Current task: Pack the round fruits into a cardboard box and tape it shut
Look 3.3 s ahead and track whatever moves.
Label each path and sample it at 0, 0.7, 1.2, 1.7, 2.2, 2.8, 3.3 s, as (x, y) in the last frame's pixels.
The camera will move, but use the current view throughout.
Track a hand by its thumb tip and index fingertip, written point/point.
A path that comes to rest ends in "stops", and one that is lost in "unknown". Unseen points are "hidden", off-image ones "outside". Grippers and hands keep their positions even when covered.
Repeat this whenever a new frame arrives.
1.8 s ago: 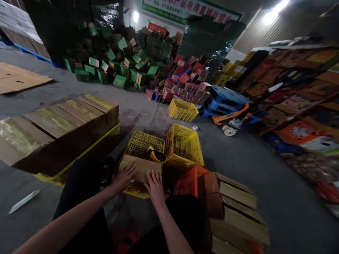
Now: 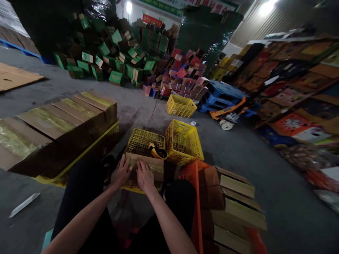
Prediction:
left hand: (130, 166)/(129, 158) (135, 168)/(134, 159) (153, 179)/(156, 168) (146, 177)/(145, 166) (134, 172)/(129, 161) (134, 171)/(136, 162) (134, 171)/(134, 161)
right hand: (138, 170)/(137, 161) (160, 172)/(161, 164) (160, 174)/(160, 165) (159, 174)/(160, 164) (159, 175)/(161, 166) (137, 176)/(138, 165) (148, 171)/(154, 163)

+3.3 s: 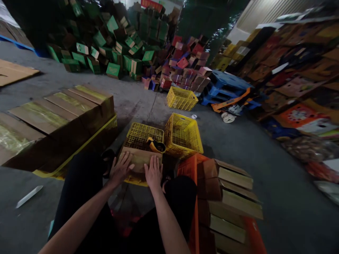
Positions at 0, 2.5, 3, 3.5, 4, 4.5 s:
taped brown cardboard box: (140, 163) (136, 157) (122, 103) (95, 76) (98, 84) (95, 84)
left hand: (132, 164)/(131, 154) (126, 156)/(119, 144) (99, 85)/(95, 81) (79, 66)/(72, 60) (88, 73)/(82, 69) (89, 79)/(83, 72)

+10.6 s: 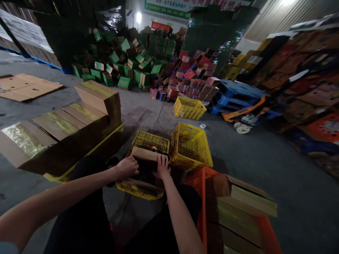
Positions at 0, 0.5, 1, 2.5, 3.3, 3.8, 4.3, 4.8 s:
left hand: (137, 172)/(136, 172) (135, 173)/(136, 158) (134, 177)/(134, 159) (140, 164)/(140, 155) (137, 156)/(139, 152) (133, 176)/(141, 169) (142, 159)/(141, 161) (144, 158)/(143, 165)
right hand: (154, 174)/(159, 155) (156, 172)/(159, 155) (174, 174)/(168, 163) (154, 200)/(158, 178) (157, 173)/(158, 166) (142, 183)/(143, 165) (155, 177)/(153, 175) (156, 178)/(152, 175)

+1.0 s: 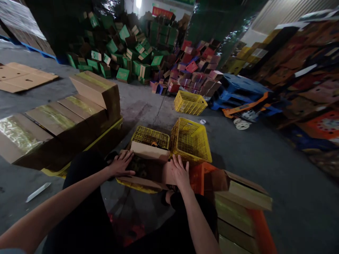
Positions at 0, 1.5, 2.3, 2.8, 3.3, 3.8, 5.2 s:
left hand: (134, 172)/(134, 155) (141, 159)/(140, 150) (137, 152)/(140, 148) (133, 171)/(141, 165) (143, 155)/(141, 156) (144, 154)/(143, 160) (130, 172)/(134, 174)
right hand: (174, 170)/(168, 158) (154, 195)/(158, 173) (157, 168)/(158, 162) (143, 178)/(143, 160) (155, 172)/(153, 171) (156, 173)/(153, 171) (151, 172)/(146, 172)

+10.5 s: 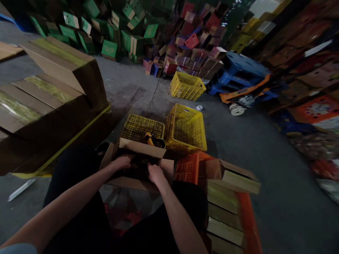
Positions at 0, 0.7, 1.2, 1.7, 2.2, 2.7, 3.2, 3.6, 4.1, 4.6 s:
plastic-wrapped green spotted fruit: hidden hidden (149, 159) (149, 155) (150, 157) (149, 158) (149, 157) (149, 156) (149, 152) (152, 152)
left hand: (134, 166)/(138, 157) (141, 174)/(150, 158) (146, 159)/(147, 155) (143, 148)/(140, 151) (143, 149)/(139, 153) (142, 151)/(140, 154) (142, 152)/(140, 153) (142, 152)/(140, 152) (141, 149)/(141, 147) (142, 154)/(146, 146)
right hand: (151, 174)/(148, 166) (150, 164)/(149, 166) (157, 154)/(156, 152) (158, 154)/(155, 154) (159, 153)/(156, 153) (159, 154)/(155, 155) (159, 155)/(155, 154) (159, 155)/(156, 151) (155, 159)/(159, 144) (160, 153)/(156, 149)

